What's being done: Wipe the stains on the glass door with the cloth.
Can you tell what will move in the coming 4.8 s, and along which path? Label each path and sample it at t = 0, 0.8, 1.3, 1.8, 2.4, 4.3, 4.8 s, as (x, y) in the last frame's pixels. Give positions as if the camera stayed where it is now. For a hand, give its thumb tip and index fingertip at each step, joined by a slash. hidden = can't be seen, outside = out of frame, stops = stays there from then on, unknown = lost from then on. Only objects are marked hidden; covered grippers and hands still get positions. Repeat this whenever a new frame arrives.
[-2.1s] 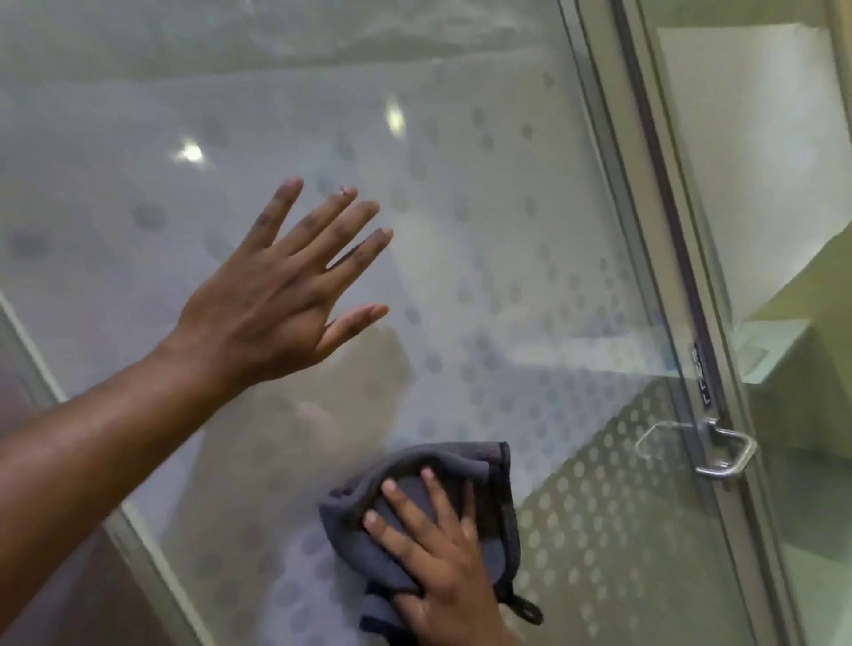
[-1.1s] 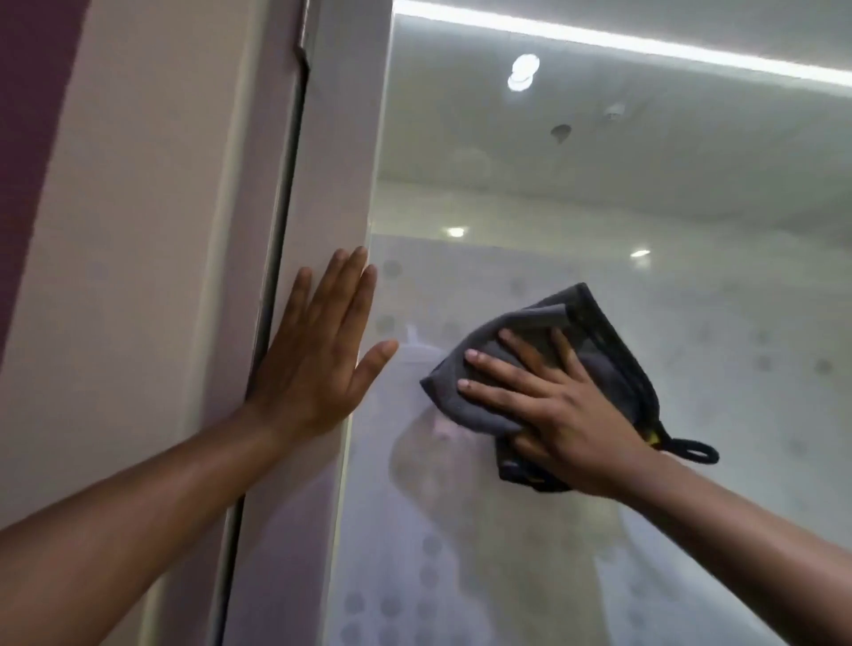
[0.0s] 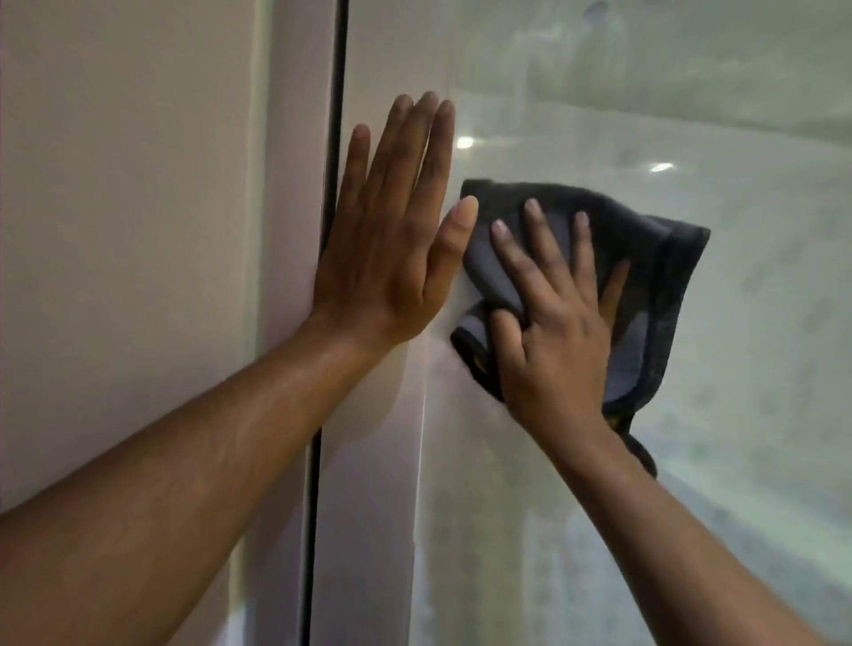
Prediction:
grey cloth with black trim: (579, 300) (486, 550) (499, 636) (582, 623) (688, 370) outside outside
left hand: (462, 195)/(433, 108) (480, 234)/(480, 145) (504, 290)/(534, 211) (503, 292)/(530, 220) (499, 269)/(518, 195) (641, 507)/(630, 483) outside
right hand: (499, 301)/(509, 217) (430, 562)/(432, 494) (442, 640)/(443, 571) (512, 612)/(541, 543) (612, 354)/(646, 278) outside outside

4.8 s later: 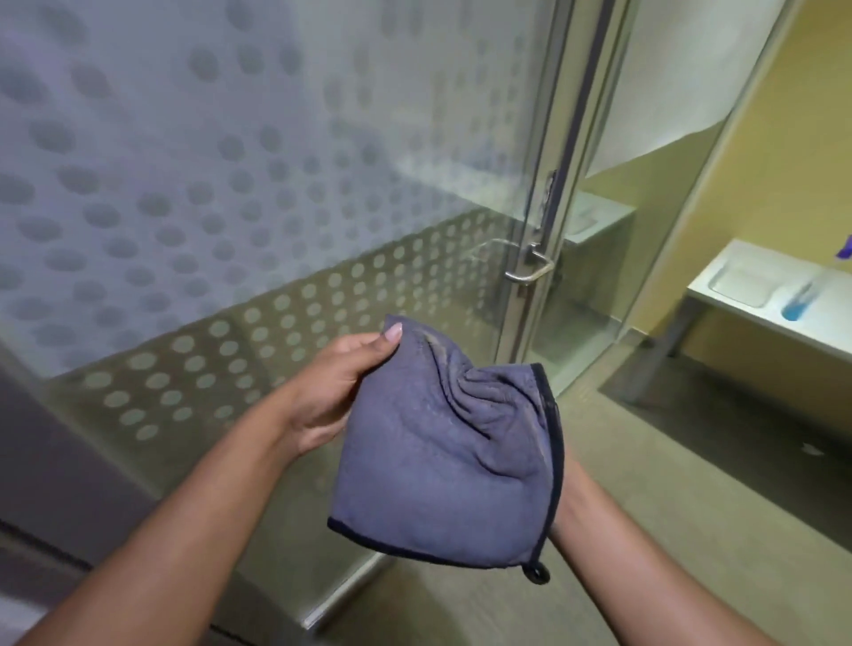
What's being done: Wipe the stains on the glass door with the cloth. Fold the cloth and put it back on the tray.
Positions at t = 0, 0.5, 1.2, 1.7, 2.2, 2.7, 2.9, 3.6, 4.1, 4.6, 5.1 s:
grey cloth with black trim: (449, 453) (605, 398) (693, 389) (711, 311) (779, 296) (847, 266) (843, 250) (782, 218) (780, 213) (773, 235) (766, 251)
left hand: (400, 335)/(430, 359) (546, 331)/(555, 357) (638, 326)/(660, 349) (672, 310)/(678, 305) (720, 293)/(742, 278) (841, 251)/(842, 266) (842, 251)/(839, 260) (781, 214)/(762, 215) (771, 207)/(758, 209) (760, 238)/(752, 237) (755, 256)/(741, 259)
right hand: (479, 415)/(478, 417) (670, 361)/(640, 369) (754, 385)/(711, 391) (746, 317)/(738, 308) (816, 293)/(794, 295) outside outside/(843, 235) (789, 212)/(791, 204) (783, 213)/(777, 210) (772, 237)/(763, 239) (788, 247)/(781, 243)

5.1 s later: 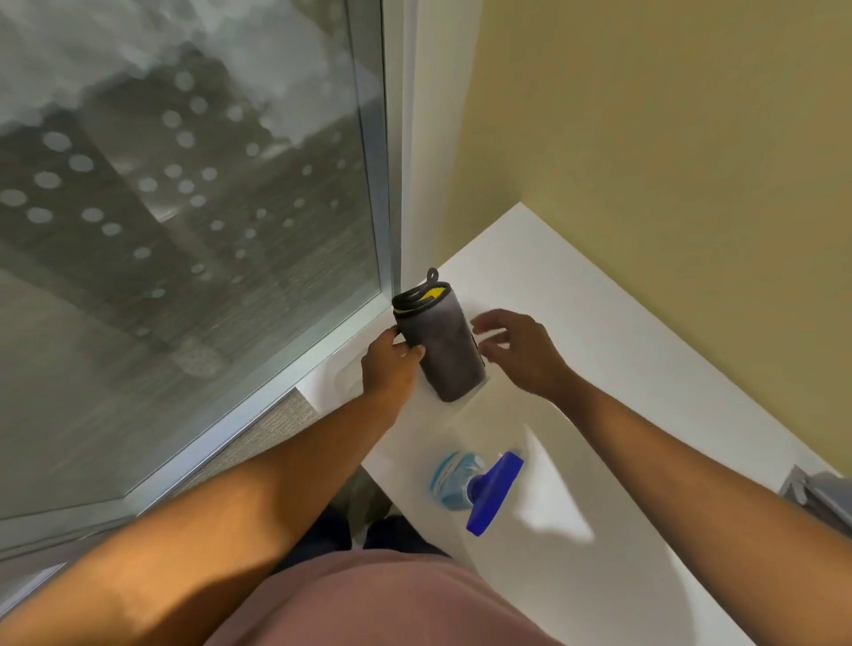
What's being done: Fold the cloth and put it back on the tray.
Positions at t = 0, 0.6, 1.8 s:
spray bottle with blue trigger: (471, 485) (472, 485) (393, 384)
left hand: (423, 343)/(412, 333) (341, 370)/(346, 354) (345, 367)/(343, 354)
right hand: (481, 342)/(472, 328) (463, 502)/(458, 452) (372, 400)/(399, 375)

